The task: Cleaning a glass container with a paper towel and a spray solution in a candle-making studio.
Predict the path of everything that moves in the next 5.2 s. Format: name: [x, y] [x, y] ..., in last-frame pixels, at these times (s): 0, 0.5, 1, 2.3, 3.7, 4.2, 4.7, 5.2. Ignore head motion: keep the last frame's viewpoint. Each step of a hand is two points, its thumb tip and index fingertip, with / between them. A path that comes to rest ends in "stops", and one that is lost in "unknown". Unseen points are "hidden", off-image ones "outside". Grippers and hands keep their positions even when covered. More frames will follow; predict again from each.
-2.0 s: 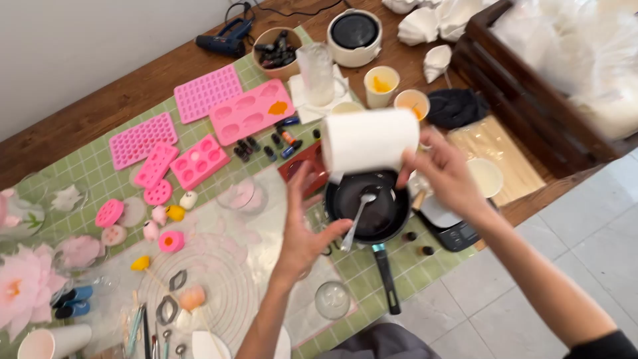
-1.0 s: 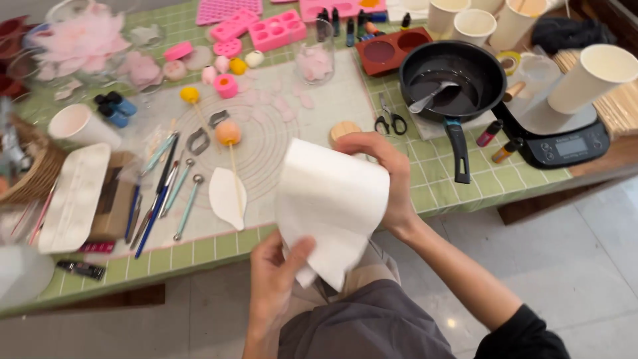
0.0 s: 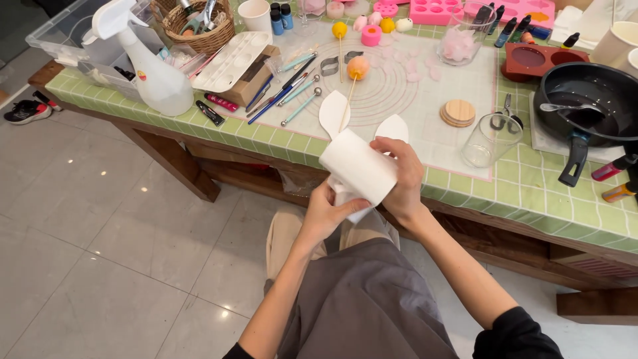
white paper towel roll: [359, 167] [365, 169] [490, 254] outside outside stops
white paper towel sheet: [349, 201] [331, 196] [329, 167] [457, 115] [416, 149] [455, 159] [453, 163] [455, 173]
clear glass container: [491, 141] [491, 141] [491, 141] [491, 141] [467, 166] [452, 171] [452, 168] [455, 163]
left hand: [364, 201]/[353, 174] [329, 196]/[339, 160] [332, 177]/[340, 154] [457, 124]/[463, 108] [415, 144]/[428, 133] [457, 179]/[465, 166] [441, 178]/[441, 172] [443, 180]/[449, 175]
right hand: [366, 166]/[380, 141] [371, 175]/[379, 142] [518, 250]/[496, 230] outside [449, 175]/[478, 140] [446, 178]/[463, 145] [449, 177]/[460, 143] [442, 178]/[461, 140]

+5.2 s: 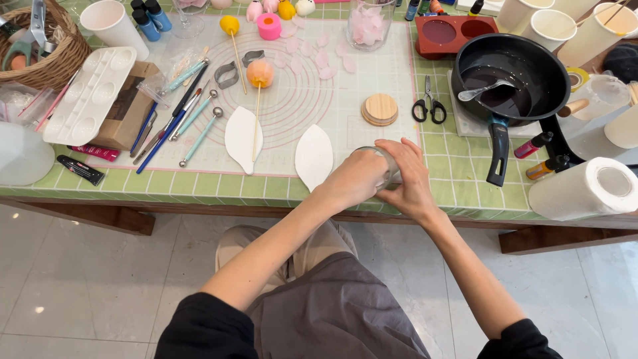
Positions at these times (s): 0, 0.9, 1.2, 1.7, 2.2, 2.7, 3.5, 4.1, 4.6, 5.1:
white paper towel sheet: [383, 174] [346, 172] [377, 172] [370, 174] [366, 178] [353, 191] [364, 206] [353, 210] [343, 208] [312, 217]
clear glass container: [379, 168] [367, 167] [369, 166] [365, 167] [370, 165] [366, 191] [356, 202] [347, 204] [341, 206] [336, 205]
left hand: [372, 184]/[377, 177] [339, 173]/[350, 159] [395, 199]/[384, 151] [382, 191]/[386, 166] [376, 191]/[373, 167] [339, 213]/[353, 204] [345, 228]/[373, 198] [340, 212]/[350, 193] [336, 238]/[345, 192] [331, 225]/[315, 216]
right hand: [370, 186]/[379, 144] [364, 186]/[371, 142] [373, 184]/[380, 142] [369, 178]/[375, 143] [420, 154]/[372, 136] [387, 155]/[367, 169] [371, 168]/[360, 186] [363, 189]/[350, 174] [351, 220]/[351, 178] [342, 238]/[351, 177]

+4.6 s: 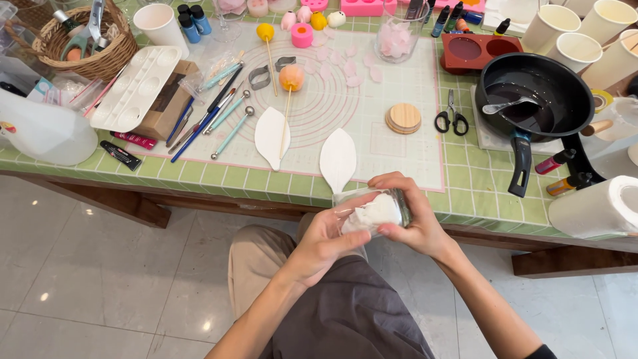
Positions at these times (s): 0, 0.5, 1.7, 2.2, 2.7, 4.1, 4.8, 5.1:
white paper towel sheet: [372, 214] [340, 221] [327, 198] [341, 215] [351, 234] [328, 180] [384, 204] [373, 199]
clear glass container: [371, 212] [367, 210] [373, 208] [408, 193] [403, 217] [410, 177] [414, 192] [390, 166]
left hand: [365, 243]/[374, 199] [359, 231]/[343, 220] [347, 214]/[339, 192] [380, 243]/[362, 180] [397, 251]/[376, 181] [321, 184]/[324, 167] [426, 225]/[407, 171] [377, 161]/[398, 159]
right hand: [379, 227]/[380, 187] [368, 244]/[382, 185] [374, 244]/[365, 184] [375, 219]/[433, 171] [355, 212]/[428, 184] [423, 207]/[384, 158] [392, 227]/[426, 164] [409, 241]/[448, 167]

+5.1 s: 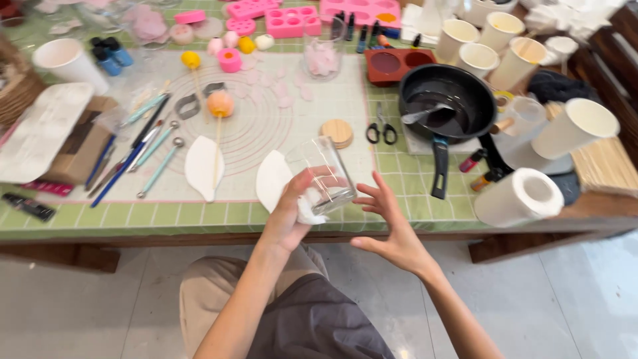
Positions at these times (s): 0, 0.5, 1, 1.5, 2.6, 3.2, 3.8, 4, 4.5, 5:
white paper towel sheet: [309, 211] [232, 201] [95, 219] [156, 244] [176, 216] [264, 209] [214, 186] [190, 196] [252, 246] [278, 208]
clear glass container: [321, 177] [232, 168] [122, 189] [181, 210] [261, 199] [267, 184] [280, 193] [308, 201] [331, 227] [306, 204]
left hand: [305, 174]/[330, 169] [233, 187]/[232, 144] [141, 211]/[117, 169] [182, 243]/[183, 184] [215, 231]/[165, 167] [262, 219]/[266, 212] [213, 195]/[209, 192] [176, 191]/[156, 182] [238, 260]/[236, 252] [306, 243]/[312, 206]
right hand: [349, 246]/[375, 171] [345, 222]/[343, 184] [266, 210]/[258, 190] [198, 225]/[190, 175] [296, 192]/[257, 197] [295, 194]/[276, 177] [308, 194]/[281, 189] [341, 196]/[291, 187] [367, 218]/[322, 192] [325, 209]/[310, 182]

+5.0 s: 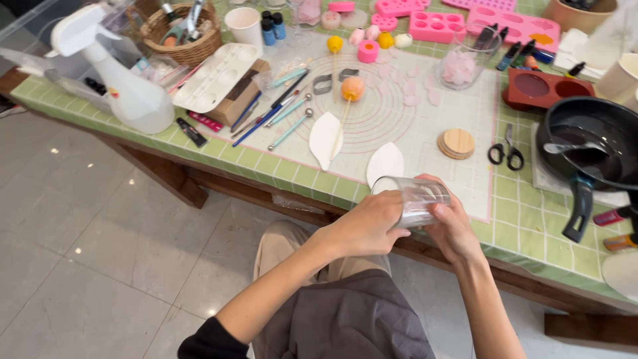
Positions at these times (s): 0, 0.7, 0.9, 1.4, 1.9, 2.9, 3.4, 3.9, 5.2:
white paper towel sheet: [391, 195] [293, 156] [278, 152] [278, 152] [278, 152] [278, 152] [278, 152] [278, 152] [338, 211]
clear glass container: [411, 201] [406, 179] [394, 172] [376, 186] [317, 227] [258, 232] [262, 218] [272, 218] [339, 200]
translucent white spray bottle: [131, 94] [131, 94] [131, 94] [129, 108] [159, 254] [160, 331] [135, 274] [122, 98] [121, 99]
left hand: [405, 237]/[425, 204] [309, 165]/[297, 147] [199, 105]/[162, 94] [115, 59]/[77, 41] [188, 208]/[189, 186] [235, 261]/[229, 261] [176, 207]/[173, 206] [105, 42]/[81, 41] [320, 214]/[329, 210]
right hand: [434, 212]/[418, 182] [427, 188]/[400, 174] [420, 177]/[379, 168] [397, 193]/[363, 179] [317, 260]/[313, 212] [263, 255]/[258, 212] [263, 242]/[262, 201] [268, 242]/[268, 194] [343, 228]/[338, 178]

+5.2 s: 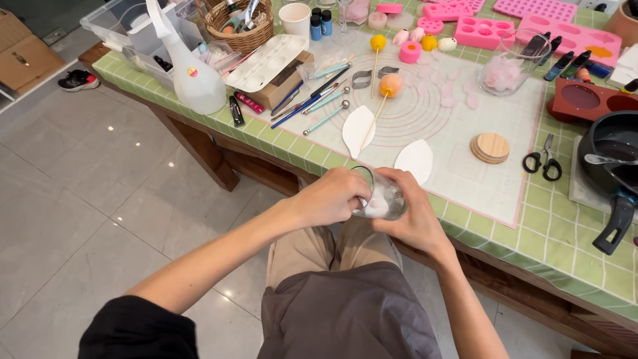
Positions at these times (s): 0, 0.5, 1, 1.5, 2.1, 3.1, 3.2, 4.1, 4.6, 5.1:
white paper towel sheet: [375, 204] [371, 201] [364, 211] [379, 218] [373, 222] [353, 208] [350, 207] [343, 182] [377, 223] [325, 150]
clear glass container: [377, 194] [373, 207] [362, 203] [368, 213] [359, 214] [369, 207] [368, 207] [388, 208] [387, 213] [405, 184]
left hand: [355, 206]/[365, 203] [345, 214]/[356, 204] [352, 210]/[367, 204] [357, 228]/[396, 206] [350, 235]/[373, 220] [334, 212]/[343, 199] [334, 212]/[343, 198] [317, 189]/[337, 182] [362, 229]/[377, 225] [311, 167]/[313, 147]
right hand: [377, 222]/[378, 172] [370, 238]/[364, 182] [368, 235]/[359, 183] [375, 240]/[364, 189] [369, 241]/[355, 190] [377, 232]/[370, 185] [376, 231]/[371, 183] [393, 239]/[389, 188] [392, 245]/[376, 194] [416, 204]/[384, 172]

